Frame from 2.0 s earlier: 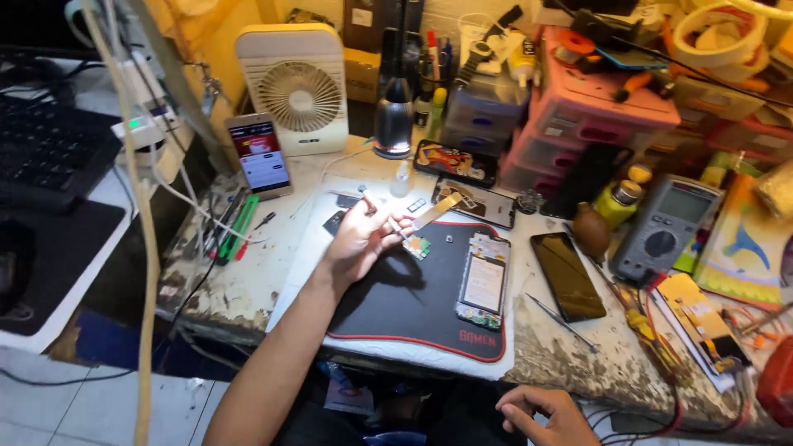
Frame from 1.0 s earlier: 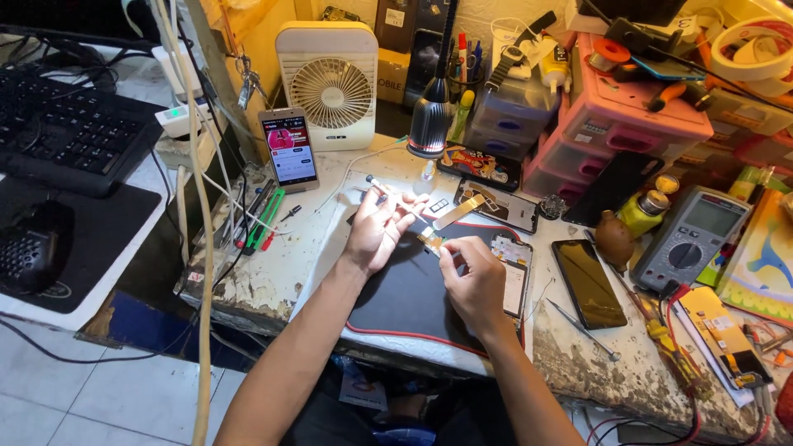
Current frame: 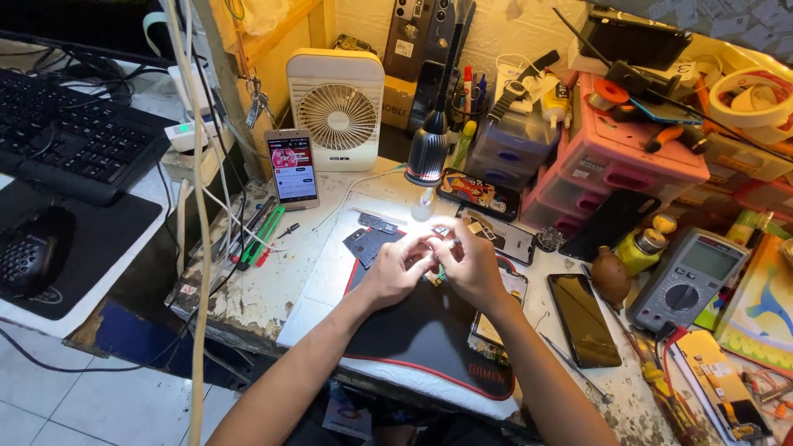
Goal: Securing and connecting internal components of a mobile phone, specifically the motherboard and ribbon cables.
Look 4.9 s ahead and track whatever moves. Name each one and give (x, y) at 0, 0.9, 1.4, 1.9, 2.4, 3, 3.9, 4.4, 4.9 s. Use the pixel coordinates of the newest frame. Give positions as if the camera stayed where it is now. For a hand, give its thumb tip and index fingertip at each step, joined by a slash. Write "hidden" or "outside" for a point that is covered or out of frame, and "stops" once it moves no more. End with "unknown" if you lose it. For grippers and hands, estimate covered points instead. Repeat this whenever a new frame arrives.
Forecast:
small silver screwdriver: (436, 240) (502, 231) (491, 231) (489, 235) (490, 237) (475, 242) (422, 310) stops
green phone motherboard: (435, 276) (435, 276) (435, 276) (435, 276) (435, 276) (435, 276) (433, 266) (436, 258) (445, 245)
left hand: (434, 252)/(439, 236) (434, 218)/(434, 226) (445, 228)/(450, 222) (447, 233)/(452, 234) (449, 234)/(453, 234) (443, 236)/(448, 235) (416, 267)/(408, 260) (429, 269)/(419, 250) (435, 252)/(429, 249)
right hand: (437, 241)/(441, 221) (517, 229)/(521, 217) (509, 231)/(509, 220) (509, 227)/(506, 219) (502, 230)/(499, 223) (486, 248)/(478, 242) (437, 279)/(448, 277) unknown

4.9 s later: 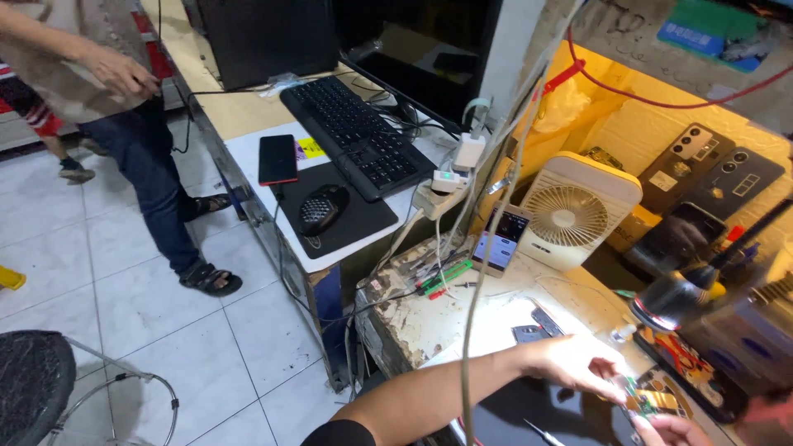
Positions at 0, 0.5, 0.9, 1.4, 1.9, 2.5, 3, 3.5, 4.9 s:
green phone motherboard: (629, 394) (605, 344) (627, 370) (639, 380) (641, 382) (632, 379) stops
tiny phone camera module: (713, 433) (713, 433) (711, 421) (709, 405) (700, 401) hidden hidden hidden hidden
left hand: (616, 394)/(605, 386) (613, 357)/(606, 341) (628, 375)/(617, 363) (637, 380)/(631, 375) (638, 387)/(640, 372) (632, 388)/(634, 372) (637, 402)/(642, 384) (634, 397)/(643, 384) (638, 393)/(640, 385)

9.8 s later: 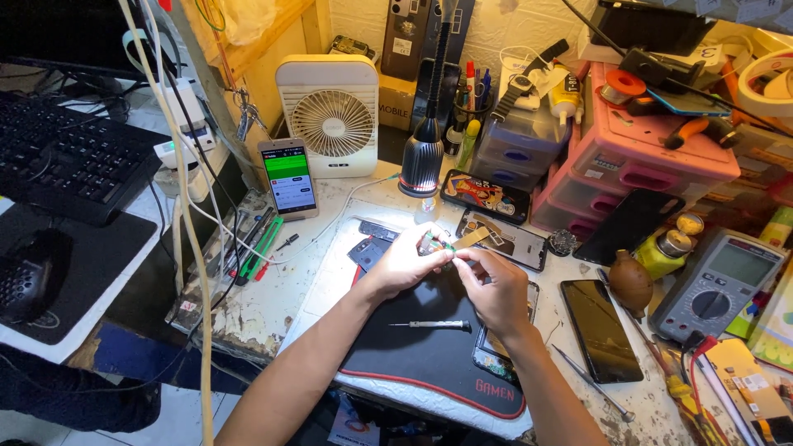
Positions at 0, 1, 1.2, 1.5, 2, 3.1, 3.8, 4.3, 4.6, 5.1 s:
green phone motherboard: (439, 245) (441, 248) (442, 248) (442, 249) (441, 246) (443, 249) (455, 249) (466, 245) (460, 239) (452, 243)
right hand: (457, 262)/(456, 252) (461, 260)/(460, 251) (461, 260)/(461, 250) (460, 260)/(460, 250) (458, 262)/(459, 254) (463, 260)/(462, 250) (468, 256)/(470, 253) (480, 250)/(483, 246) (491, 256)/(494, 237) (476, 255)/(476, 244)

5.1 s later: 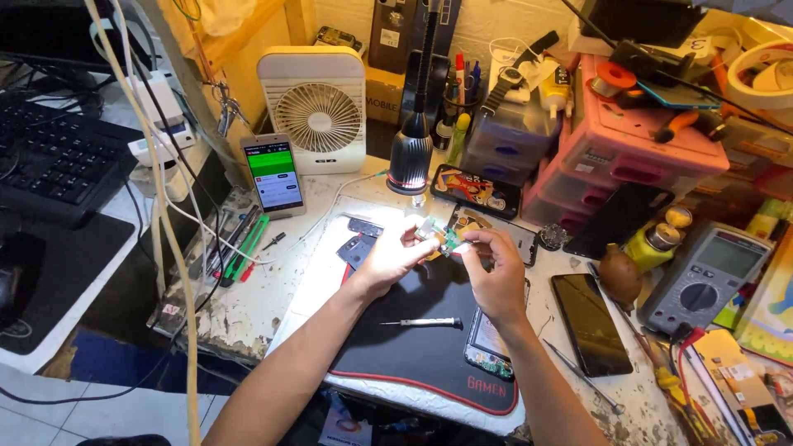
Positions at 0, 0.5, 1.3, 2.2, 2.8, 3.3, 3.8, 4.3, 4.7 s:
green phone motherboard: (441, 237) (448, 242) (449, 232) (457, 230) (511, 221) (514, 223) (469, 232) (463, 241) (461, 242)
gold and black ribbon cable: (465, 232) (465, 232) (465, 232) (465, 232) (465, 232) (468, 229) (441, 233) stops
left hand: (440, 243)/(435, 233) (447, 250)/(445, 243) (436, 239)/(448, 235) (450, 243)/(445, 236) (443, 278)/(439, 277) (450, 245)/(451, 235) (445, 242)/(440, 243) (446, 252)/(442, 249) (445, 250)/(439, 245)
right hand: (465, 249)/(464, 237) (460, 250)/(461, 246) (454, 246)/(446, 249) (465, 244)/(462, 238) (498, 232)/(501, 230) (502, 230)/(507, 229) (468, 248)/(470, 243) (464, 257)/(465, 254) (459, 258)/(464, 257)

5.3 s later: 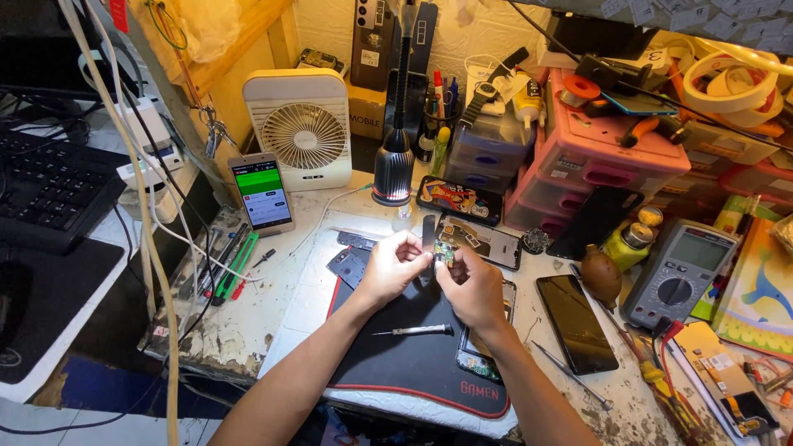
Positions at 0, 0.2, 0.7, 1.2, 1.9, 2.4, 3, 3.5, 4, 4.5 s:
gold and black ribbon cable: (428, 245) (429, 245) (427, 244) (423, 243) (431, 244) (429, 244) (429, 243) (415, 235) (430, 243) (420, 235)

